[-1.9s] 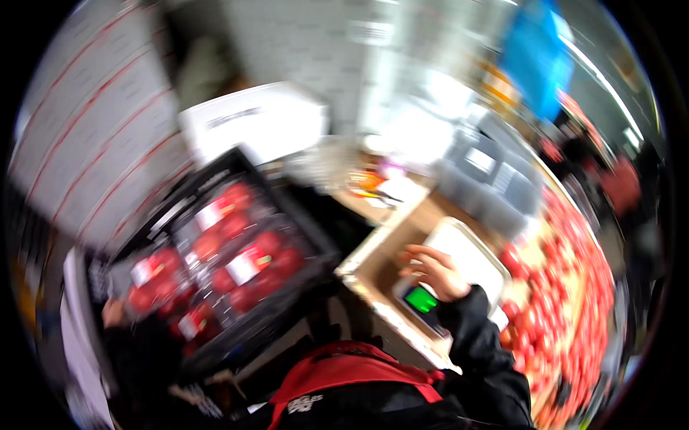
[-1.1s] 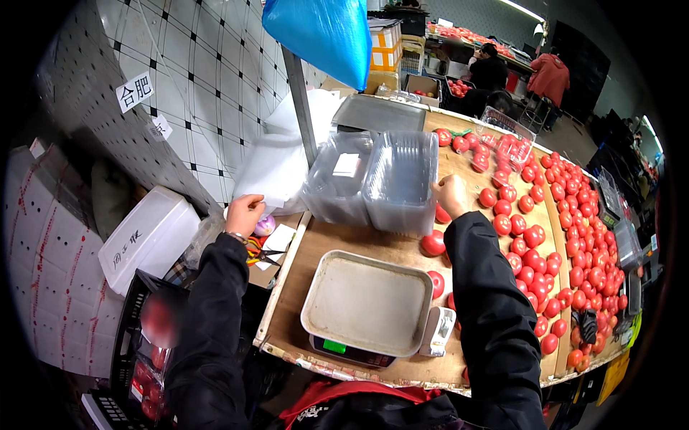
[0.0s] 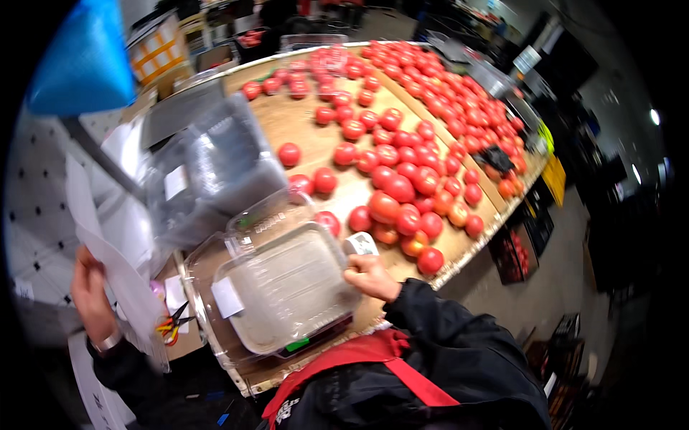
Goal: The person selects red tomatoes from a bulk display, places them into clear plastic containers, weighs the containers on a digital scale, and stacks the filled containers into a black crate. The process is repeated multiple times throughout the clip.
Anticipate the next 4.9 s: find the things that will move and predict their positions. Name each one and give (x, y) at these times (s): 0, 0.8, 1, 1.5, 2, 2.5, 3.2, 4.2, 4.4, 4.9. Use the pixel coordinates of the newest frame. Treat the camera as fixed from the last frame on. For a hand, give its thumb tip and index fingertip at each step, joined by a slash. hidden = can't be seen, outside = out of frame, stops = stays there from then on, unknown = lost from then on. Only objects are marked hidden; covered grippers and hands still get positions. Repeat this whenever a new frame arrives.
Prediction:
white foam liner sheet: (113, 263) (288, 261) (287, 260) (294, 263) (288, 260) (286, 270) stops
orange-red tomato: hidden hidden (378, 210) (386, 223) (345, 281) (330, 290) stops
red tomato: hidden hidden hidden hidden hidden (464, 154) (464, 154) (454, 143) (402, 176) (290, 235)
red tomato: hidden hidden hidden hidden hidden (428, 131) (428, 131) (428, 131) (428, 131) (392, 123)
left hand: (99, 263)/(103, 254) (303, 286)/(289, 263) (316, 297)/(298, 263) (318, 302)/(303, 266) (306, 279)/(298, 257) (296, 275)/(290, 262) (326, 281)/(310, 260) (401, 220)/(384, 199) (393, 179)/(387, 181) (261, 245)/(266, 229)
right hand: (347, 271)/(353, 273) (369, 225)/(374, 207) (379, 220)/(379, 193) (413, 208)/(372, 214) (353, 297)/(335, 258) (366, 252)/(361, 237) (416, 185)/(423, 171) (451, 141)/(455, 139) (416, 126)/(408, 122) (388, 118)/(396, 121)

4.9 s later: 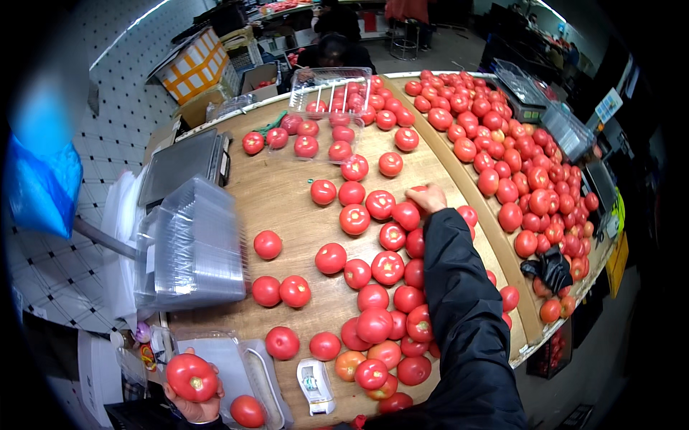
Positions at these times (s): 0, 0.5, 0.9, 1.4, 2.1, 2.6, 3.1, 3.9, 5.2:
red tomato: (192, 377) (203, 379) (238, 378) stops
red tomato: (419, 196) (436, 262) (298, 362) (200, 351) (206, 355) stops
red tomato: (282, 343) (282, 343) (282, 343) (283, 340) (284, 335) (219, 403) (220, 387) (220, 387) (180, 413)
left hand: (164, 380)/(190, 352) (215, 384)/(196, 360) (256, 392)/(226, 361) (268, 409)/(233, 386) (270, 419)/(240, 392) (203, 428)/(188, 416) outside/(179, 423) (171, 402)/(174, 392) (166, 422)/(170, 386)
right hand: (411, 191)/(426, 190) (469, 261)/(423, 253) (298, 385)/(285, 337) (208, 362)/(192, 332) (292, 350)/(279, 316) (228, 417)/(215, 378) (231, 399)/(225, 379) (308, 387)/(310, 377) (449, 375)/(420, 364)

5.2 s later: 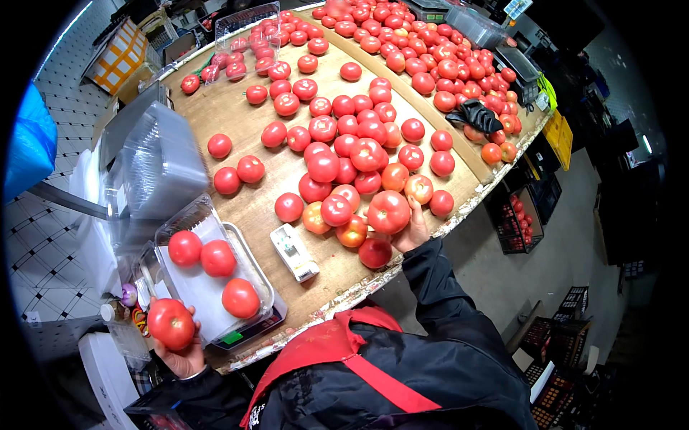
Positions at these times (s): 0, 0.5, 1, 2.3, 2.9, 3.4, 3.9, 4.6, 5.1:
red tomato: (171, 322) (200, 339) (237, 347) (370, 242) (377, 205) stops
red tomato: (389, 212) (341, 236) (399, 212) (396, 231) stops
red tomato: (336, 210) (336, 210) (336, 210) (336, 210) (336, 210) (336, 210) (336, 210) (370, 214) (396, 222)
red tomato: (367, 154) (367, 154) (367, 154) (359, 157) (427, 170) (411, 157) stops
red tomato: (322, 166) (322, 166) (322, 166) (322, 166) (319, 170) (289, 172) (313, 187) stops
left hand: (159, 337)/(156, 298) (172, 344)/(182, 317) (206, 348)/(222, 325) (392, 251)/(365, 219) (332, 183)/(312, 151) (270, 161)/(289, 163) (282, 177)/(272, 171) (375, 240)/(349, 209) (402, 241)/(387, 207)
right hand: (408, 194)/(379, 195) (361, 206)/(321, 216) (388, 213)/(402, 196) (355, 172)/(367, 140) (428, 171)/(435, 161) (410, 150)/(408, 148) (368, 170)/(366, 162) (370, 193)/(364, 223) (442, 172)/(448, 154)

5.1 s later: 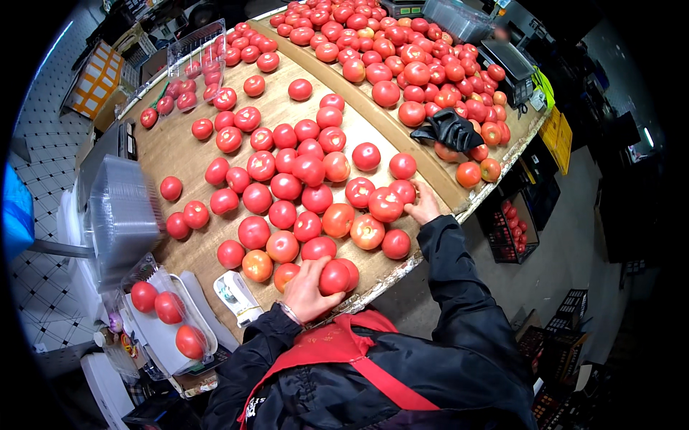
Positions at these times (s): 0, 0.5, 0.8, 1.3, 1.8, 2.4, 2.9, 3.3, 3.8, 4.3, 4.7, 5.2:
red tomato: (169, 307) (169, 307) (169, 307) (169, 307) (169, 307) (169, 307) (169, 307) (169, 307) (169, 307) (169, 307) (174, 304) (202, 289)
red tomato: (347, 275) (347, 275) (347, 275) (354, 282) (375, 271) stops
red tomato: (333, 276) (320, 279) (319, 281) (328, 275) (336, 270) (337, 280) stops
red tomato: (403, 191) (399, 192) (412, 191) (427, 214) (427, 219) (338, 191) (313, 190) stops
white tape dispenser: (238, 298) (238, 298) (238, 298) (238, 298) (238, 298) (233, 298) (242, 305) (245, 323) stops
left hand: (340, 295)/(325, 257) (327, 295)/(314, 263) (323, 297)/(313, 267) (360, 299)/(351, 265) (369, 289)/(374, 262) (258, 311)/(231, 299) (260, 319)/(221, 312) (274, 334)/(236, 324) (295, 320)/(277, 302) (158, 318)/(141, 314) (176, 301)/(140, 302) (202, 297)/(180, 281)
right hand: (405, 203)/(414, 179) (395, 204)/(406, 176) (404, 201)/(422, 177) (446, 209)/(422, 210) (443, 218)/(424, 215) (346, 201)/(350, 184) (287, 245)/(284, 230) (282, 243)/(280, 230) (282, 222)/(279, 208) (276, 233)/(275, 215) (269, 262)/(268, 245) (244, 286)/(225, 257)

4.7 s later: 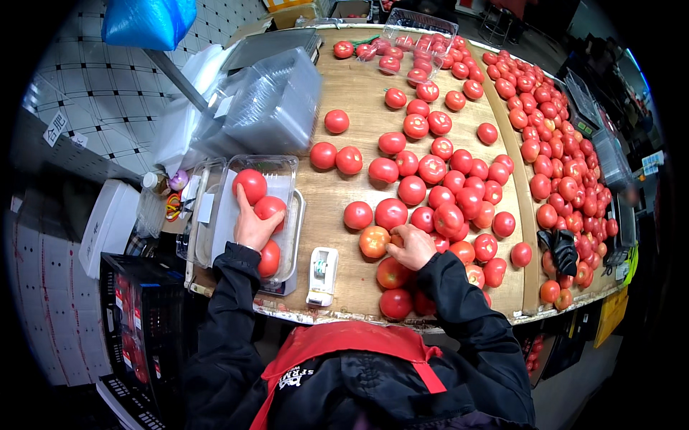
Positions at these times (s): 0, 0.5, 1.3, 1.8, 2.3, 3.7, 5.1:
red tomato: (270, 212) (322, 224) (374, 186) stops
red tomato: (383, 171) (383, 171) (384, 172) (382, 201) (269, 224) (268, 213) (268, 213)
red tomato: (349, 160) (349, 160) (349, 160) (349, 160) (349, 160) (349, 149) (247, 189)
left hand: (279, 212)/(238, 185) (329, 232)/(312, 202) (258, 232)/(247, 213) (249, 215)/(237, 182) (252, 193)/(242, 160) (263, 220)/(256, 197) (249, 205)/(251, 171)
right hand: (389, 246)/(395, 232) (365, 251)/(363, 215) (385, 181)/(385, 162) (405, 178)/(373, 176) (268, 233)/(277, 203) (340, 157)/(353, 137) (391, 154)/(400, 135)

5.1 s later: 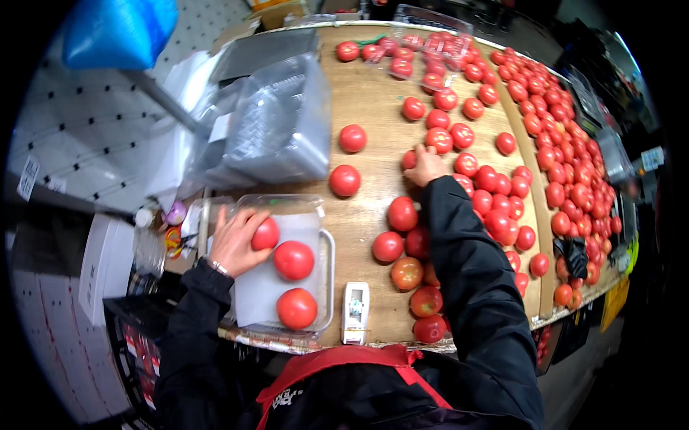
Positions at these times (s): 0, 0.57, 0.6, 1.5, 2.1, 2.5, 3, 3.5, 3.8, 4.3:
orange-red tomato: (296, 309) (296, 309) (296, 309) (296, 309) (296, 309) (301, 306) (270, 307) stops
red tomato: (453, 230) (453, 230) (453, 230) (453, 230) (453, 230) (449, 225) (435, 234) (429, 220) (426, 201) (426, 201)
red tomato: (413, 160) (417, 196) (412, 203) (264, 273) stops
red tomato: hidden hidden hidden (481, 243) (481, 243) (481, 243) (481, 243) (481, 243) (481, 243) (459, 251)
left hand: (268, 250)/(265, 210) (295, 276)/(274, 246) (300, 275)/(278, 244) (249, 313)/(240, 299) (276, 304)/(261, 277) (312, 319)/(289, 284) (274, 317)/(264, 284) (266, 317)/(267, 285) stops
right hand: (411, 171)/(418, 149) (427, 196)/(412, 184) (421, 205)/(408, 189) (277, 278)/(277, 249) (457, 272)/(466, 263) (446, 245)/(463, 211) (436, 241)/(440, 231) (421, 237)/(445, 213) (492, 210)/(496, 215) (449, 262)/(468, 236)

